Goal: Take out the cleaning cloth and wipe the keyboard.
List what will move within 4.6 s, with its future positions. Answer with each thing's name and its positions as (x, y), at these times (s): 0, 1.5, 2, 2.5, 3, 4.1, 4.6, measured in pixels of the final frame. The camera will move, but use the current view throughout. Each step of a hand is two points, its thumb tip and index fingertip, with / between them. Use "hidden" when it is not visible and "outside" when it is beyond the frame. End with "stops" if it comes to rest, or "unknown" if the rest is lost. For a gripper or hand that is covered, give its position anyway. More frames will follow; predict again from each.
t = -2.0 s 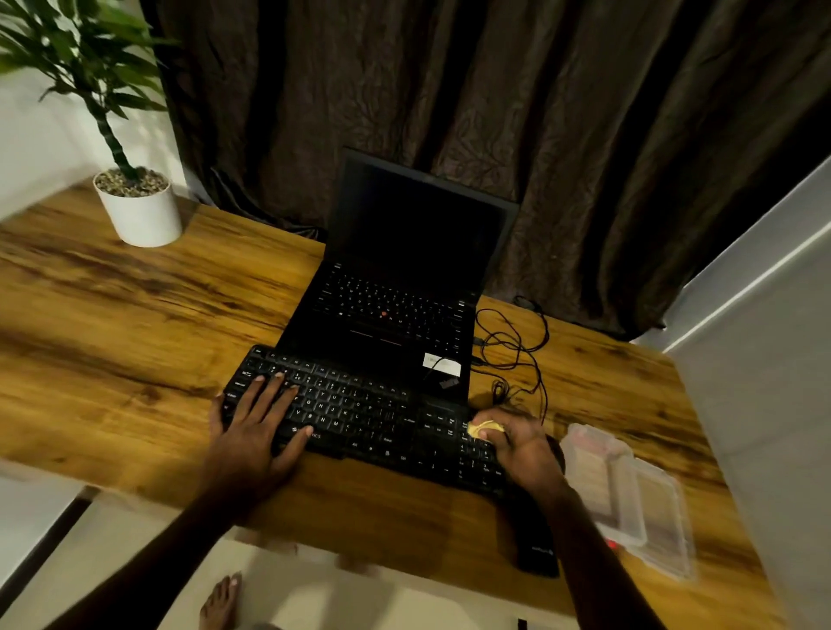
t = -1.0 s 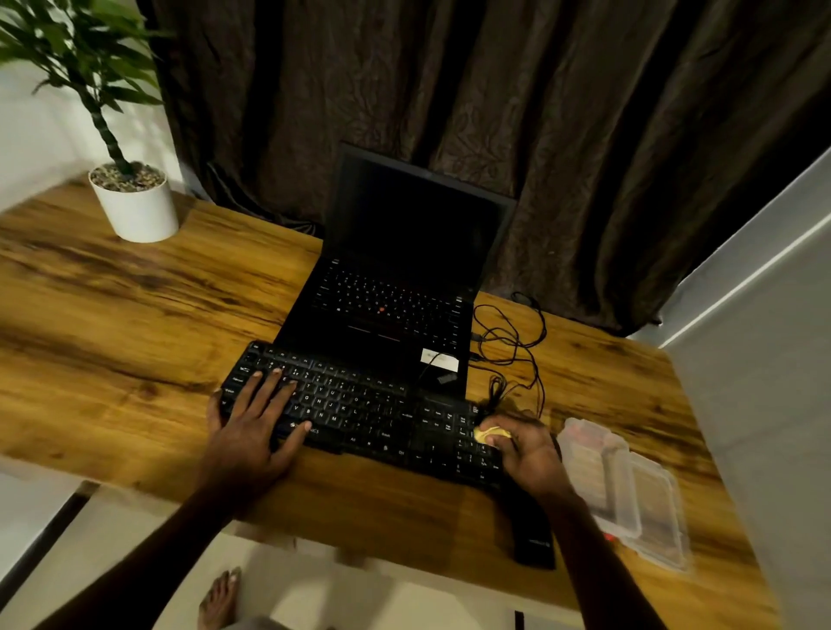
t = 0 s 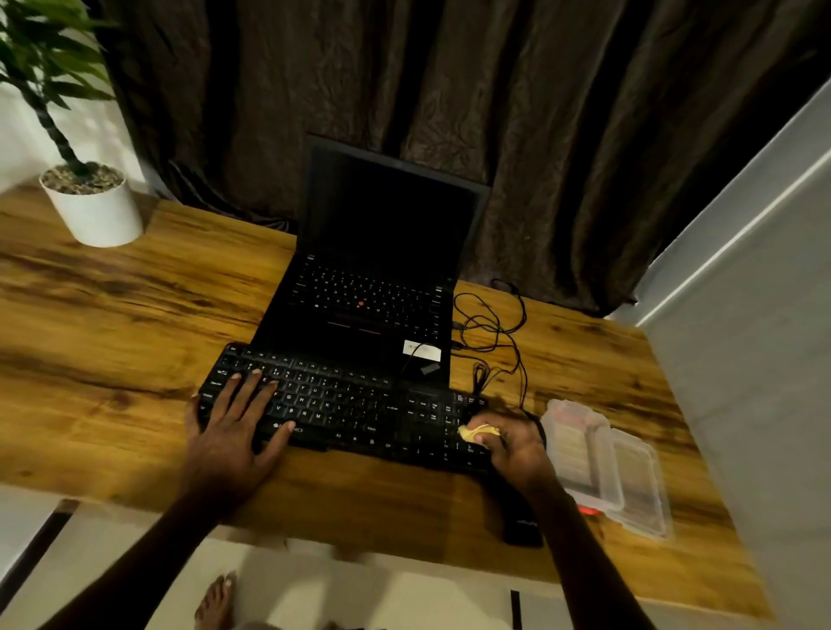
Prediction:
yellow cleaning cloth: (476, 433) (462, 444) (458, 444) (464, 445) (462, 448) (418, 448) (343, 430)
left hand: (287, 424)/(269, 384) (288, 427)/(269, 386) (287, 426)/(268, 384) (287, 427)/(268, 385) (287, 426)/(268, 384) (257, 426)/(252, 382) (235, 424)/(223, 369)
right hand: (480, 432)/(465, 424) (465, 447)/(452, 439) (462, 447)/(448, 439) (468, 449)/(454, 439) (468, 451)/(453, 442) (422, 450)/(407, 443) (350, 427)/(332, 430)

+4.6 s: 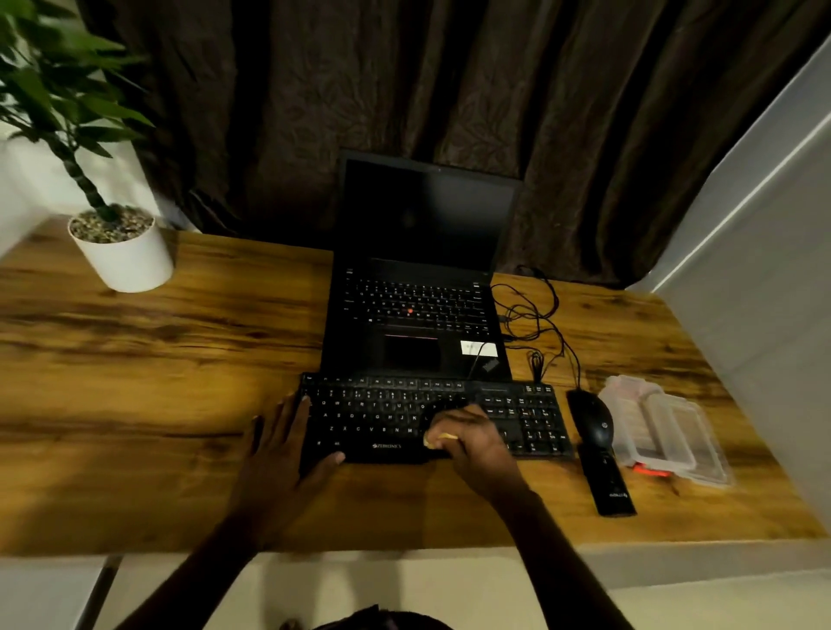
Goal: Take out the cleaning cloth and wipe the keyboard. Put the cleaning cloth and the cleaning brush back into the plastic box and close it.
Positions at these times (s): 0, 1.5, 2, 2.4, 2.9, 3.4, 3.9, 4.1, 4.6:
yellow cleaning cloth: (438, 439) (351, 393) (348, 399) (431, 400) (534, 407) (541, 409) (593, 427) (620, 432) (704, 434)
left hand: (338, 452)/(305, 400) (337, 449)/(306, 407) (335, 449)/(300, 403) (333, 450)/(297, 398) (333, 452)/(294, 394) (378, 421)/(344, 383) (563, 427)/(553, 404) (577, 421)/(567, 419) (643, 426)/(649, 406)
right hand: (442, 435)/(428, 442) (370, 398)/(369, 386) (366, 399)/(369, 388) (439, 404)/(442, 394) (536, 413)/(540, 406) (534, 408)/(530, 393) (566, 409)/(554, 400) (599, 409)/(587, 409) (656, 438)/(660, 430)

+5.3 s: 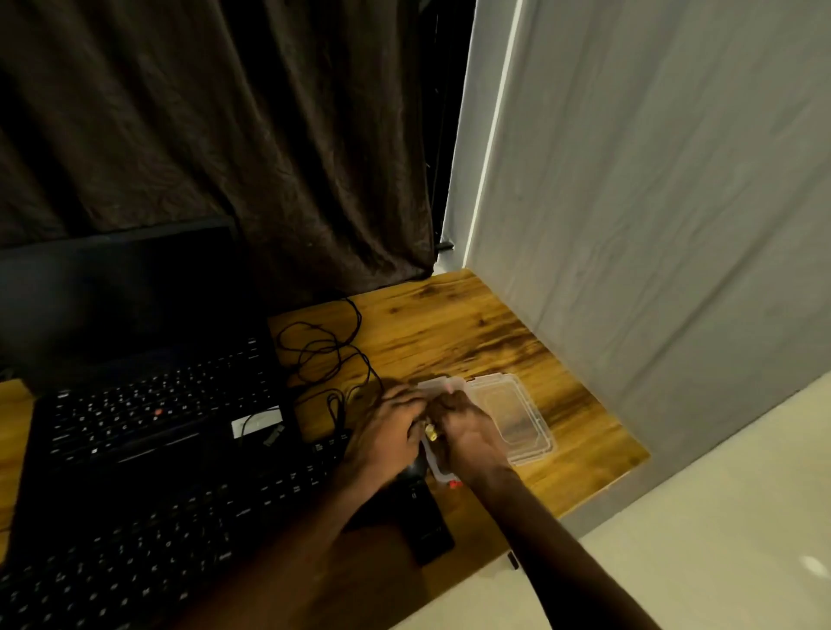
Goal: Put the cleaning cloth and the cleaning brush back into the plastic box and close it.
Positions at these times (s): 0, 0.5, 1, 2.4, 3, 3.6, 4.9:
yellow cleaning cloth: (431, 431) (448, 416) (449, 433) (449, 433) (449, 433) hidden hidden
black cleaning brush: (423, 523) (423, 523) (423, 523) (436, 423) (445, 429) stops
clear plastic lid: (510, 417) (510, 417) (510, 417) (510, 417) (503, 409) (447, 409) (455, 428)
left hand: (422, 415)/(432, 401) (405, 444)/(427, 397) (390, 444)/(415, 417) (398, 460)/(422, 407) (396, 455)/(421, 403) (393, 455)/(413, 401) (419, 387)/(406, 386)
right hand: (438, 473)/(431, 431) (448, 456)/(447, 440) (439, 457)/(438, 454) (427, 434)/(438, 408) (508, 424)/(538, 405) (436, 444)/(443, 418) (461, 453)/(492, 444)

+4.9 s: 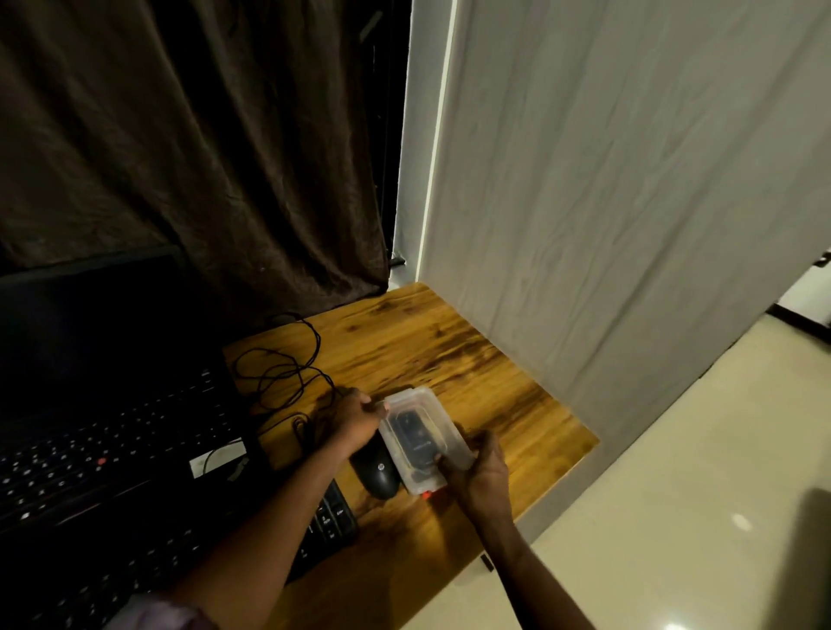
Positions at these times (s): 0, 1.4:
left hand: (387, 402)/(374, 401) (389, 411)/(396, 394)
right hand: (434, 461)/(463, 448) (449, 476)/(448, 458)

